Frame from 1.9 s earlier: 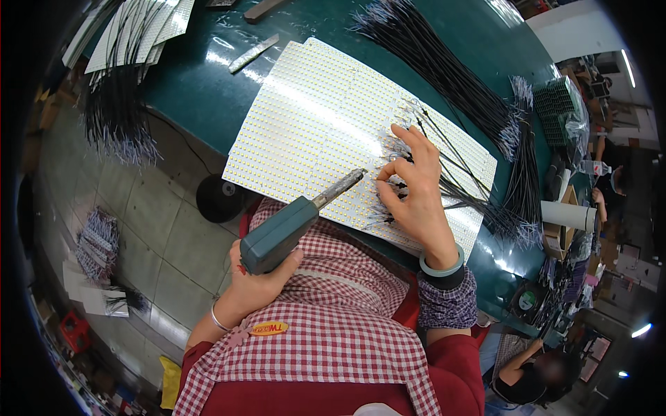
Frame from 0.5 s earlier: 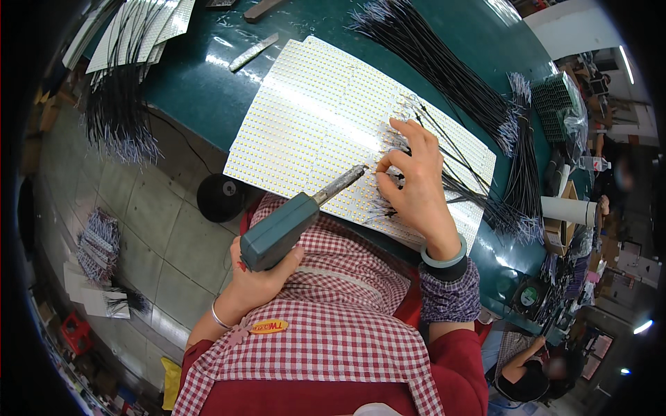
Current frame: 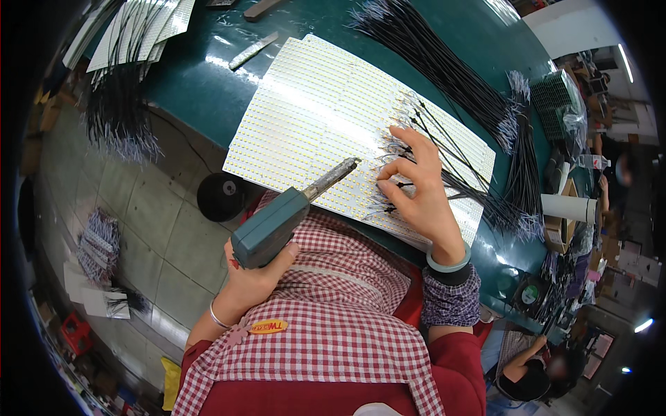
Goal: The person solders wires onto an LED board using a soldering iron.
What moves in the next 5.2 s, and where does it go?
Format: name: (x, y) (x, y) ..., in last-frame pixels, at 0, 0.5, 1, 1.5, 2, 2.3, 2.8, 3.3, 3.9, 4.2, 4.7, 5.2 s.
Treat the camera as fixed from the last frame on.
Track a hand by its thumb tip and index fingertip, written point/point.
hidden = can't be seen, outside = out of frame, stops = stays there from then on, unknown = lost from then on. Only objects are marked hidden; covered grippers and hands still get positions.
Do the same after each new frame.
dark green soldering gun: (276, 224) (280, 230) (283, 234) (278, 236) (276, 232) (281, 233) (285, 234) (281, 235) (275, 232) (268, 227) stops
left hand: (295, 248)/(289, 233) (297, 253)/(292, 242) (297, 257)/(293, 246) (296, 257)/(291, 248) (294, 254)/(290, 245) (297, 256)/(292, 248) (299, 256)/(295, 247) (298, 258)/(294, 250) (293, 257)/(289, 243) (291, 256)/(286, 232) stops

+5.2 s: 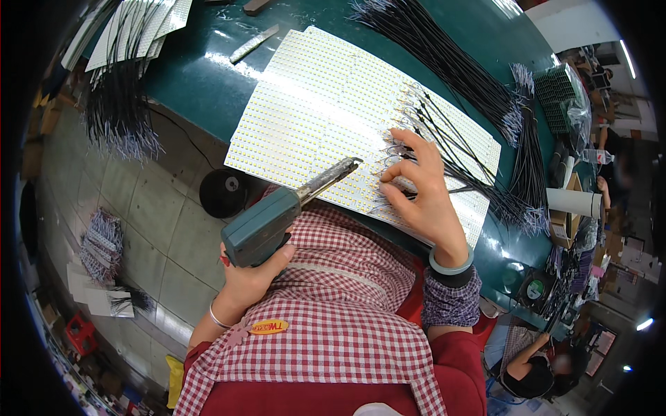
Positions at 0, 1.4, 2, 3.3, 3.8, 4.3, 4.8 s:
dark green soldering gun: (266, 223) (274, 241) (282, 242) (266, 235) (263, 238) (271, 244) (275, 249)
left hand: (291, 251)/(285, 227) (292, 260)/(288, 250) (295, 261)/(293, 245) (289, 261)/(283, 236) (286, 262)/(280, 240) (289, 266)/(285, 248) (291, 270)/(287, 257)
right hand: (391, 185)/(396, 180) (382, 189)/(385, 185) (382, 187)/(385, 184) (385, 182)/(388, 177) (389, 194)/(394, 191) (379, 197)/(384, 194) (379, 197)/(382, 194)

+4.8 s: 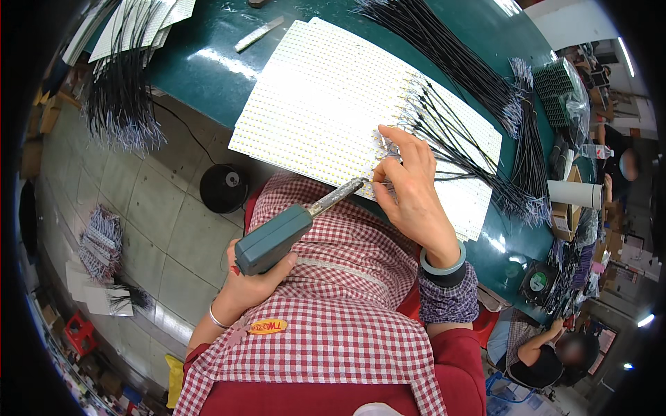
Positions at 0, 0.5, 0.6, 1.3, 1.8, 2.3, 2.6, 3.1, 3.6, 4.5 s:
dark green soldering gun: (278, 236) (271, 240) (270, 240) (268, 238) (268, 240) (275, 244) (276, 246) (188, 196) (206, 145) (123, 185)
white LED board with attached wires: (359, 122) (359, 122) (359, 122) (359, 122) (359, 122) (359, 122) (359, 122) (359, 122) (373, 123) (285, 91)
left hand: (294, 258)/(290, 245) (289, 258)/(285, 245) (289, 258)/(283, 244) (288, 257)/(283, 241) (287, 261)/(283, 246) (290, 265)/(286, 253) (289, 268)/(284, 255) (229, 205)/(213, 178) (238, 147)/(224, 134) (146, 167)/(133, 162)
right hand: (383, 183)/(386, 180) (381, 182)/(384, 179) (382, 182)/(385, 179) (384, 196)/(388, 189) (378, 191)/(381, 189) (378, 194)/(380, 191) (378, 194)/(380, 191) (378, 194)/(381, 190) (470, 125)/(477, 110) (487, 121)/(493, 110)

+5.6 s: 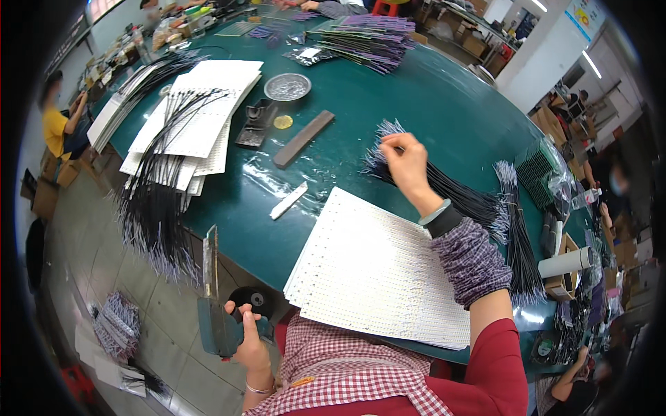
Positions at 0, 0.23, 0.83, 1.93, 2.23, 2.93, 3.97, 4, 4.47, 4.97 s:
dark green soldering gun: (214, 322) (236, 299) (251, 302) (313, 371) (326, 374) (329, 375) (320, 372) (320, 372) (325, 372) (327, 375)
black lead wire: hidden hidden (462, 183) (475, 326) stops
left hand: (244, 313)/(225, 302) (266, 302)/(248, 286) (281, 317)/(268, 298) (334, 384)/(328, 369) (340, 385)/(337, 371) (344, 383)/(342, 371) (337, 382)/(334, 370) (337, 382)/(334, 370) (339, 384)/(335, 371) (339, 384)/(338, 376)
right hand: (384, 144)/(384, 143) (405, 125)/(408, 121) (462, 96)/(460, 97) (410, 336)/(412, 333) (411, 334)/(415, 332) (412, 333)/(415, 331) (411, 337)/(414, 335) (410, 337)/(414, 335) (408, 330)/(412, 330) (409, 330)/(412, 331)

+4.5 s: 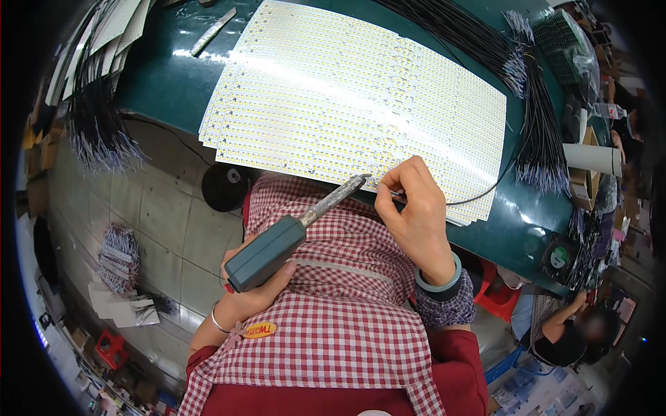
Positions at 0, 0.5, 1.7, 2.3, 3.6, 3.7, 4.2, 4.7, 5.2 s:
dark green soldering gun: (271, 250) (275, 253) (227, 204) (223, 189) (258, 235) (261, 235) (278, 238) (286, 243) (269, 241)
black lead wire: (483, 193) (482, 196) (500, 197) stops
black lead wire: hidden hidden hidden outside (467, 141) stops
left hand: (291, 267)/(285, 248) (292, 267)/(289, 254) (257, 217)/(251, 192) (251, 201)/(244, 176) (283, 258)/(283, 240) (287, 261)/(286, 242) (295, 255)/(292, 239) (301, 254)/(297, 238) (293, 258)/(288, 239)
right hand: (385, 186)/(391, 185) (386, 185)/(391, 186) outside outside (383, 175)/(389, 172) (384, 174)/(391, 172) (390, 174)/(397, 171) stops

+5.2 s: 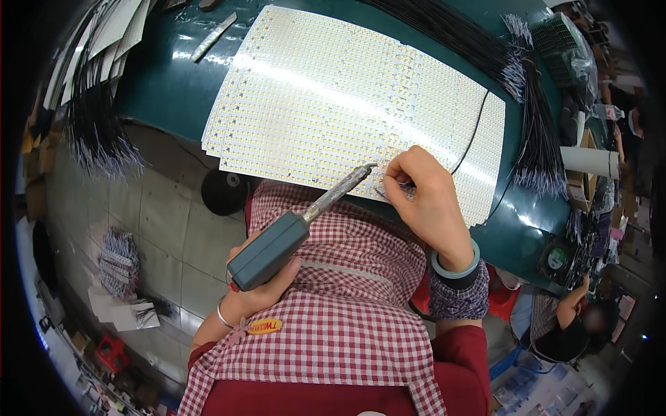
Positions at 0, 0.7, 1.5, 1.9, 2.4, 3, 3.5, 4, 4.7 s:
dark green soldering gun: (273, 246) (270, 243) (274, 242) (273, 241) (274, 243) (283, 245) (250, 238) (231, 208) (221, 190)
black lead wire: (469, 146) (466, 143) (468, 150) (468, 150) (466, 148) (465, 149) (464, 148) (449, 108) (449, 108)
left hand: (296, 264)/(291, 245) (294, 262)/(290, 235) (295, 262)/(292, 238) (294, 262)/(291, 242) (298, 261)/(293, 249) (300, 261)/(297, 247) (283, 263)/(273, 234) (263, 233)/(253, 201) (254, 205)/(240, 176)
right hand: (394, 179)/(398, 175) (392, 187)/(393, 179) (399, 177)/(403, 169) (400, 193)/(398, 183) (392, 181)/(400, 176) (390, 181)/(397, 178) (390, 181)/(398, 178) (402, 171)/(404, 158) outside

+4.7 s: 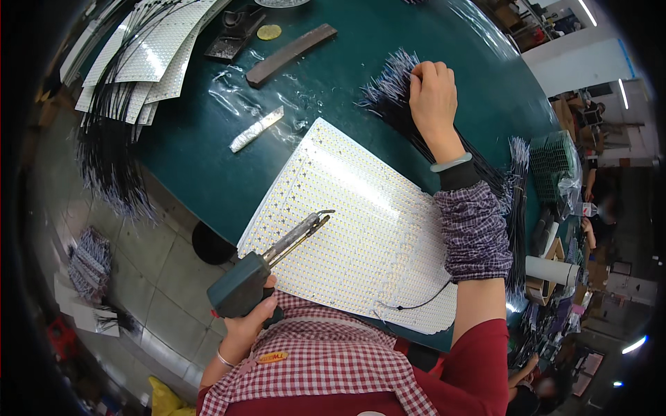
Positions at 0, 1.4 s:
dark green soldering gun: (243, 282) (292, 325)
left hand: (273, 301)/(262, 273) (305, 338)/(304, 325)
right hand: (414, 76)/(417, 73) (388, 289)/(395, 288)

